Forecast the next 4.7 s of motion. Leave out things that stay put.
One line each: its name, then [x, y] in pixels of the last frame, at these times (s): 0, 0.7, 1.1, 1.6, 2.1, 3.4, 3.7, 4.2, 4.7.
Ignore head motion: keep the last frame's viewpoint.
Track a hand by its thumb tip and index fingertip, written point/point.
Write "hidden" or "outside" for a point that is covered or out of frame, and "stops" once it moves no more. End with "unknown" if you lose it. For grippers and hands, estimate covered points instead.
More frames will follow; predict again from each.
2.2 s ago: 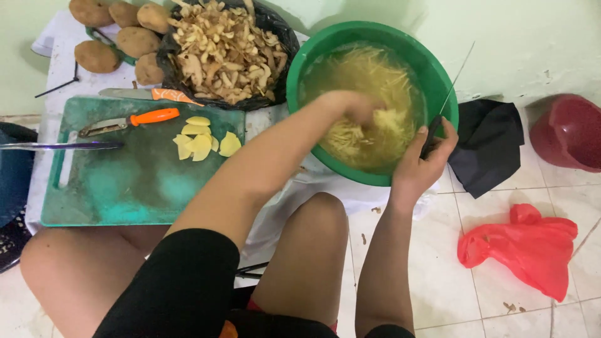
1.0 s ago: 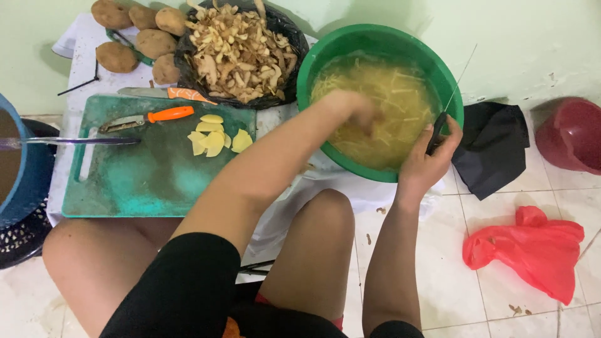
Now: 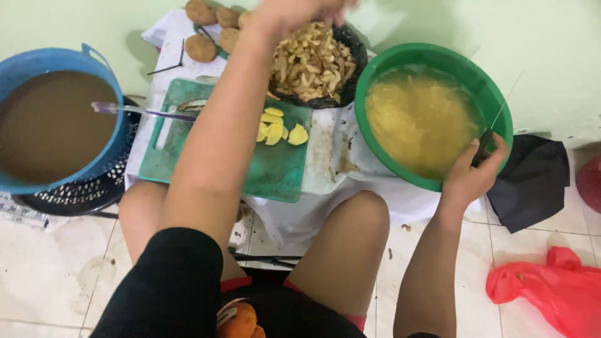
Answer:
black-handled kitchen knife: [492, 128] [501, 126] [371, 146] [275, 181] [263, 183] [265, 189] [265, 188] [266, 192] [263, 187]
yellow potato slice: hidden hidden [270, 147] [256, 163] [254, 167] [252, 164] [253, 163] stops
left hand: [331, 16]/[322, 20] [307, 145]/[306, 130] [272, 145]/[269, 145] [253, 173]/[250, 160] [256, 170]/[252, 163] [250, 166]/[253, 164] [251, 167]/[253, 165] [254, 166]/[253, 167] [254, 161]/[251, 168]
right hand: [475, 145]/[493, 135] [480, 151]/[496, 140] [372, 169]/[378, 163] [284, 207]/[285, 186] [272, 205]/[270, 181] [275, 212]/[270, 187] [276, 214]/[270, 188] [272, 212]/[269, 188] [269, 209]/[268, 186]

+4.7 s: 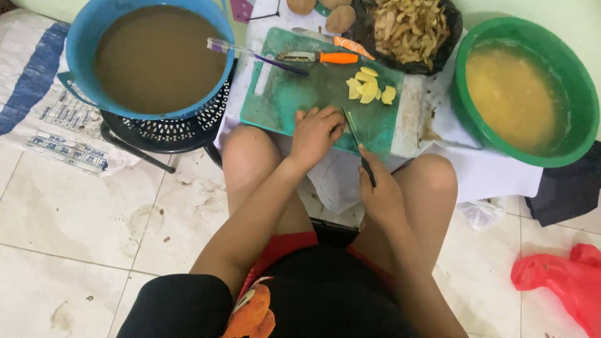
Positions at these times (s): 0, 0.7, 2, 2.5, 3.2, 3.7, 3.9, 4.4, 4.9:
black-handled kitchen knife: [359, 147] [370, 149] [364, 148] [355, 136] [362, 148] [362, 150] [367, 145] [354, 139] [361, 150]
right hand: [365, 169]/[361, 148] [376, 170]/[370, 149] [373, 173]/[366, 146] [362, 160]/[357, 136] [372, 172]/[365, 148] [371, 173]/[365, 150] [375, 169]/[368, 145] [363, 164]/[356, 141] [372, 173]/[364, 148]

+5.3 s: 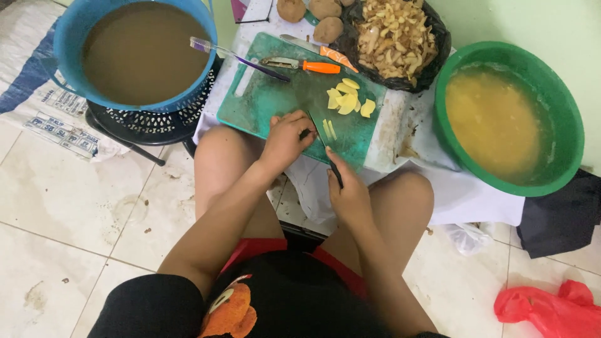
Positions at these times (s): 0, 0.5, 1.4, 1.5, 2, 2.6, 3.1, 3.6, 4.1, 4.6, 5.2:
black-handled kitchen knife: [326, 148] [330, 157] [371, 165] [370, 165] [366, 162] [368, 171] [383, 163] [478, 138] [452, 141] [416, 144] [361, 149]
yellow potato slice: [329, 129] [328, 130] [326, 130] [326, 130] [332, 128] [337, 137] [355, 122] hidden hidden hidden hidden
yellow potato slice: [367, 108] [367, 108] [367, 108] [367, 108] [367, 108] [367, 108] [367, 108] [367, 108] [367, 108] [351, 108] [333, 108]
left hand: [313, 134]/[314, 132] [312, 136]/[312, 133] [317, 132]/[320, 131] [317, 131]/[320, 131] [317, 120]/[320, 120] [319, 132]/[320, 132] [316, 127]/[320, 115] [315, 131]/[317, 116] [347, 122]/[346, 114] [372, 103]/[366, 98] [328, 104]/[328, 104]
right hand: [332, 174]/[329, 150] [337, 177]/[332, 155] [383, 175]/[377, 157] [383, 174]/[375, 158] [381, 167]/[370, 154] [382, 180]/[373, 165] [400, 173]/[393, 156] [487, 146]/[486, 137] [445, 146]/[451, 129] [410, 164]/[417, 148] [364, 173]/[366, 157]

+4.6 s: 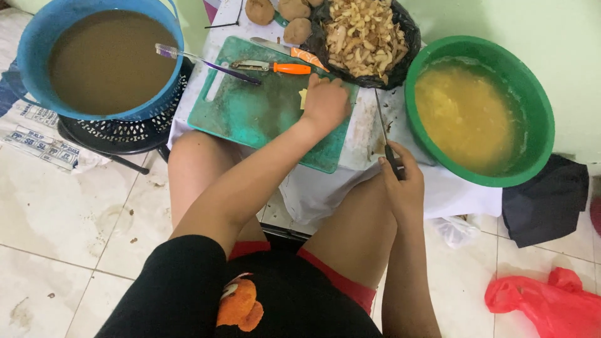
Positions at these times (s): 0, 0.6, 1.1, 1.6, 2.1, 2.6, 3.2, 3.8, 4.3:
black-handled kitchen knife: [386, 139] [331, 147] [329, 151] [312, 164] [308, 161] [296, 144] [302, 159] [307, 162] [299, 148]
yellow potato slice: [323, 109] [305, 109] [300, 117] [293, 134] [293, 136] [290, 138] [292, 135] [294, 132] [295, 129]
left hand: [345, 102]/[338, 97] [300, 105]/[300, 105] [295, 115]/[294, 118] [292, 143]/[288, 132] stops
right hand: [382, 159]/[388, 144] [336, 172]/[338, 155] [331, 176]/[332, 162] [317, 186]/[316, 169] [313, 182]/[310, 159] [302, 169]/[299, 148] [308, 179]/[305, 156] [313, 183]/[310, 162] [306, 171]/[303, 149]

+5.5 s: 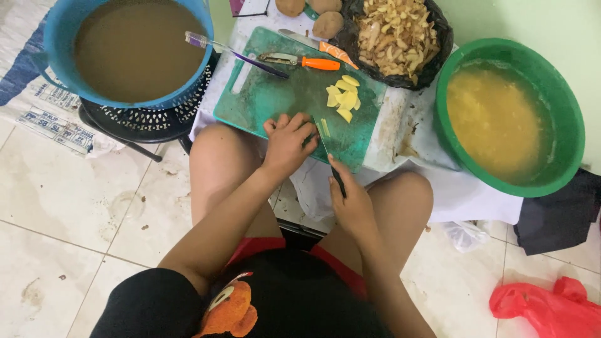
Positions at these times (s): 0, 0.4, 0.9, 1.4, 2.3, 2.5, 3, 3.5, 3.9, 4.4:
black-handled kitchen knife: [329, 157] [331, 159] [325, 148] [334, 158] [333, 164] [355, 163] [358, 164] [479, 126] [477, 144] [424, 167]
yellow potato slice: [323, 129] [321, 131] [324, 130] [325, 128] [324, 129] [323, 131] [327, 130] [477, 71] hidden hidden
yellow potato slice: [345, 115] [345, 115] [345, 115] [345, 115] [345, 115] [345, 115] [345, 115] [345, 115] [347, 118] [329, 140]
left hand: [316, 135]/[312, 135] [313, 134]/[311, 138] [314, 134]/[311, 136] [314, 134]/[310, 136] [312, 133]/[310, 135] [314, 134]/[314, 134] [316, 137]/[322, 131] [334, 134]/[339, 118] [339, 123]/[346, 117] [321, 135]/[325, 137]
right hand: [335, 179]/[331, 156] [338, 179]/[333, 155] [330, 168]/[327, 147] [340, 178]/[337, 155] [338, 185]/[336, 165] [366, 178]/[362, 159] [374, 173]/[363, 158] [482, 144]/[488, 129] [481, 164]/[483, 148] [419, 175]/[418, 156]

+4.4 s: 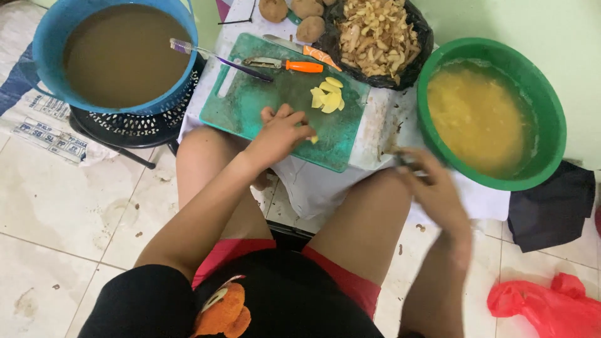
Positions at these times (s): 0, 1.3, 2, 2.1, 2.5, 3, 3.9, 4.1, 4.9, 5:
black-handled kitchen knife: [404, 161] [319, 156] [317, 151] [316, 147] [323, 159] [318, 150] [314, 150] [320, 154] stops
right hand: [399, 169]/[399, 151] [323, 175]/[320, 155] [323, 172]/[320, 152] [320, 169]/[318, 149] [328, 179]/[324, 159] [324, 172]/[319, 152] [320, 170]/[317, 152] [324, 169]/[320, 151] [324, 175]/[319, 157] [325, 174]/[319, 156]

